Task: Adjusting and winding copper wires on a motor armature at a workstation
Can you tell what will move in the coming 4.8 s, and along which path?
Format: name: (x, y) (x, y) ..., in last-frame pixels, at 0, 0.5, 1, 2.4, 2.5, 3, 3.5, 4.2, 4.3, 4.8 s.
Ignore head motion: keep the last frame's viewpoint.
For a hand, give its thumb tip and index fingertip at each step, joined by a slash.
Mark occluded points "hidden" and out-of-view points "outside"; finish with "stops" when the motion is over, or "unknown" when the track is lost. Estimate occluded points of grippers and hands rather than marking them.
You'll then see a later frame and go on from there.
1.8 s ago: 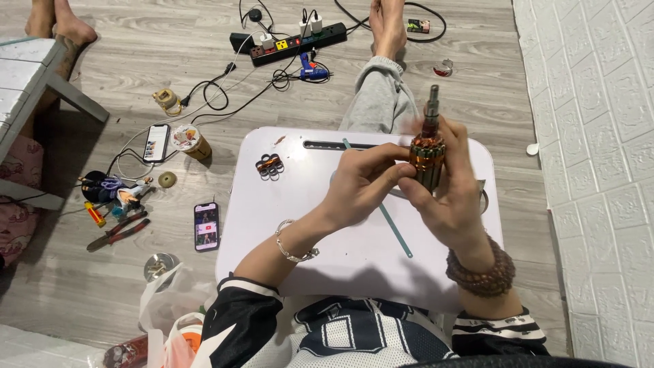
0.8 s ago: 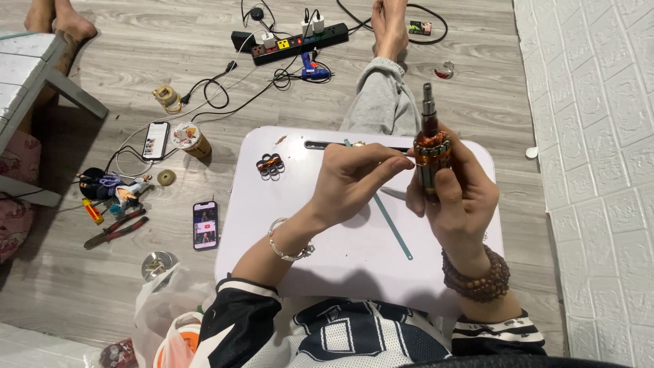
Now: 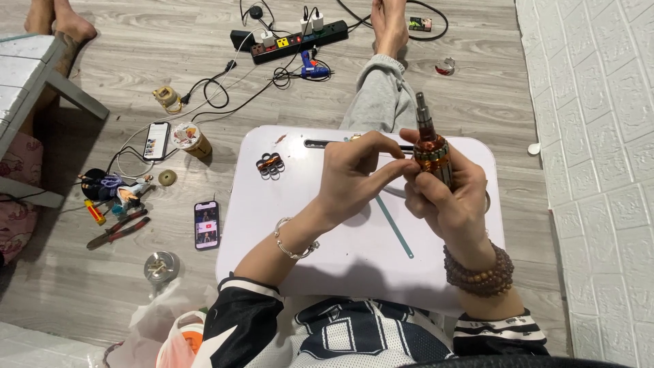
copper-wound motor armature: (434, 162) (423, 175) (400, 159) (412, 169) (412, 168) (415, 173) (421, 177) (420, 173) stops
left hand: (410, 163)/(402, 157) (404, 174)/(415, 183) (381, 154)/(403, 155) (398, 167)/(410, 164) (396, 167)/(410, 164) (399, 170)/(408, 177) (405, 172)/(412, 179) (402, 170)/(409, 174) (403, 170)/(411, 171) (411, 178)/(401, 177)
right hand: (416, 174)/(405, 138) (444, 203)/(449, 105) (439, 177)/(447, 155) (418, 173)/(430, 176) (419, 176)/(430, 177) (437, 184)/(467, 163) (433, 187)/(451, 152) (426, 190)/(445, 145) (420, 191)/(444, 145) (425, 188)/(444, 149)

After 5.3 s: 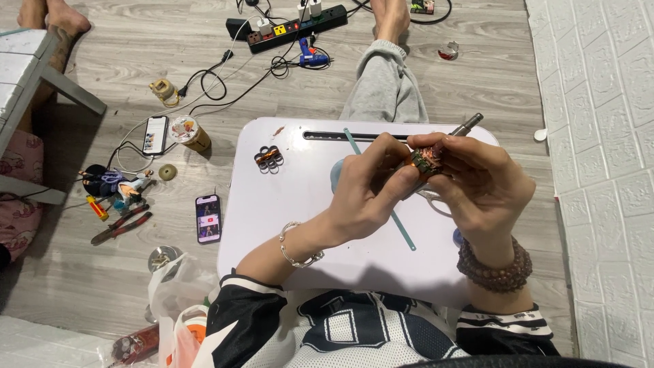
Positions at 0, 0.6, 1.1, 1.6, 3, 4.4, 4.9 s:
copper-wound motor armature: (422, 165) (419, 169) (418, 172) (423, 176) (414, 166) (410, 186) (430, 149)
left hand: (412, 170)/(402, 171) (406, 165)/(401, 175) (404, 166)/(400, 174) (404, 165)/(404, 175) (387, 180)/(376, 169) (387, 151)/(375, 148) (406, 158)/(408, 150)
right hand: (433, 178)/(449, 141) (423, 184)/(445, 142) (424, 185)/(448, 136) (430, 189)/(439, 161) (432, 170)/(441, 140) (430, 189)/(435, 160) (459, 160)/(475, 130)

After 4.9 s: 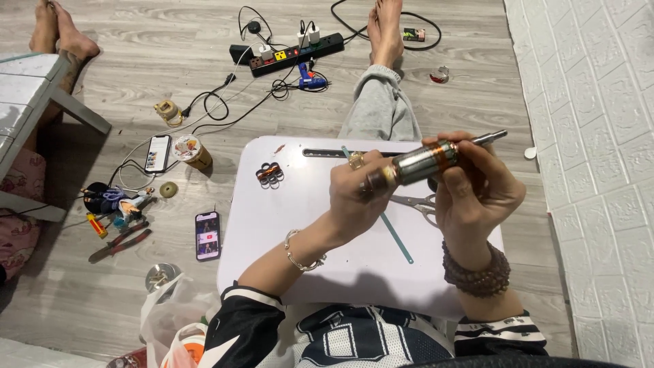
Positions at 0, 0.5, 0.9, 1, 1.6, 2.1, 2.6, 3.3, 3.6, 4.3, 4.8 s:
copper-wound motor armature: (422, 164) (410, 147) (392, 147) (390, 145) (388, 152) (387, 152) (384, 154) (383, 165) (386, 170) (395, 179) (395, 178)
left hand: (400, 172)/(402, 165) (416, 176)/(406, 186) (408, 172)/(395, 170) (404, 171)/(390, 168) (397, 180)/(393, 158) (395, 178)/(392, 151) (393, 182)/(391, 150) (388, 189)/(387, 171) (393, 195)/(390, 170) (395, 202)/(389, 183) (403, 201)/(402, 179)
right hand: (448, 174)/(462, 146) (411, 168)/(461, 162) (400, 167)/(413, 168) (394, 165)/(413, 165) (399, 180)/(412, 155) (399, 178)/(410, 162) (397, 176)/(406, 170) (400, 180)/(409, 172) (395, 187)/(408, 171) (417, 192)/(411, 165) (414, 194)/(413, 165)

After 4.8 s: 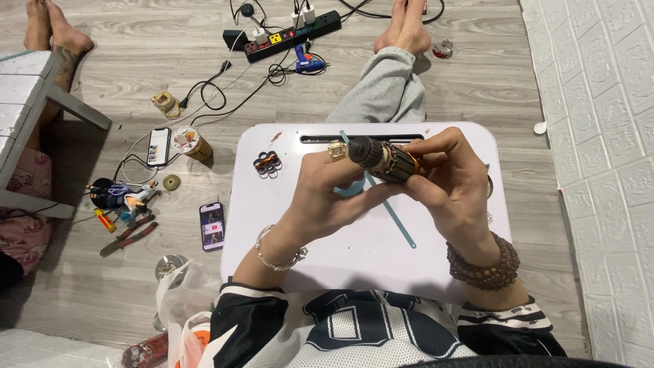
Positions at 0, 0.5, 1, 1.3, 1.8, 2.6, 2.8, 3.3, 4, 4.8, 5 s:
copper-wound motor armature: (392, 164) (396, 163) (394, 159) (389, 156) (385, 159) (381, 169) (381, 181) (381, 211) (387, 254) (390, 254) (391, 249)
left hand: (401, 187)/(399, 164) (395, 186)/(395, 159) (398, 185)/(400, 156) (392, 180)/(395, 151) (389, 184)/(392, 154) (384, 191)/(384, 167) (385, 201)/(384, 179) (385, 213)/(395, 187) (383, 229)/(401, 234) (375, 225)/(411, 226) (371, 217)/(379, 229)
right hand: (414, 180)/(412, 149) (414, 182)/(415, 149) (413, 181)/(414, 150) (410, 181)/(410, 151) (399, 180)/(407, 151) (403, 181)/(401, 156) (401, 188)/(403, 163) (405, 213)/(414, 190) (411, 253)/(380, 220) (414, 253)/(385, 219) (415, 251)/(388, 217)

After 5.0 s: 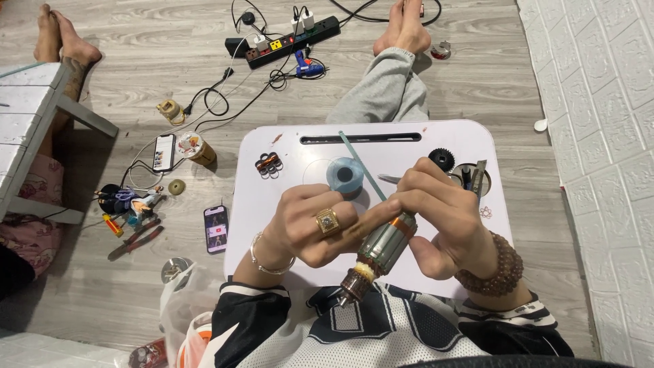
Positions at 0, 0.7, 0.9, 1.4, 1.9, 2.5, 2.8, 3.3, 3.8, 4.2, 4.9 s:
copper-wound motor armature: (386, 242) (405, 214) (405, 181) (416, 144) (419, 143) (397, 149) (380, 155) (390, 164) (390, 157) (398, 156) (396, 127)
left hand: (366, 211)/(374, 223) (387, 204)/(401, 184) (384, 184)/(395, 159) (388, 170)/(388, 150) (380, 171)/(383, 159) (390, 174)/(378, 155) (387, 182)/(381, 156) (385, 189)/(378, 169) (393, 184)/(382, 161) (392, 173)/(380, 163) (379, 155)/(382, 155)
right hand: (410, 243)/(384, 213) (440, 214)/(401, 184) (437, 179)/(400, 161) (431, 157)/(390, 154) (429, 155)/(398, 140) (414, 168)/(398, 143) (386, 184)/(410, 133) (407, 182)/(409, 149) (410, 176)/(415, 152) (410, 173)/(422, 150) (406, 148)/(406, 118)

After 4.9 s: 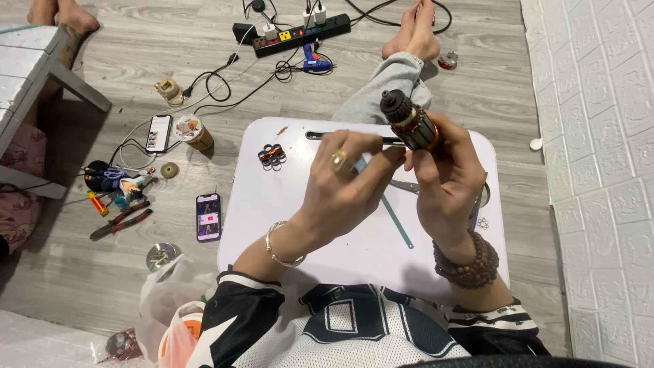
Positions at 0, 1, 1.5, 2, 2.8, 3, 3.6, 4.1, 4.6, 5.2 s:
copper-wound motor armature: (414, 128) (402, 159) (402, 168) (399, 167) (399, 168) (400, 169) (393, 165) (386, 170) (391, 169) (395, 171)
left hand: (396, 154)/(399, 154) (377, 146)/(392, 145) (381, 150)/(396, 142) (385, 154)/(393, 141) (380, 148)/(392, 142) (379, 149)/(392, 145) (373, 145)/(386, 143) (373, 152)/(375, 145) (376, 153)/(379, 153) (385, 155)/(386, 152)
right hand: (422, 150)/(425, 120) (394, 168)/(390, 140) (397, 171)/(395, 154) (397, 173)/(393, 152) (395, 171)/(394, 151) (397, 172)/(394, 152) (394, 167)/(393, 146) (384, 179)/(394, 151) (392, 177)/(395, 148) (396, 175)/(394, 150)

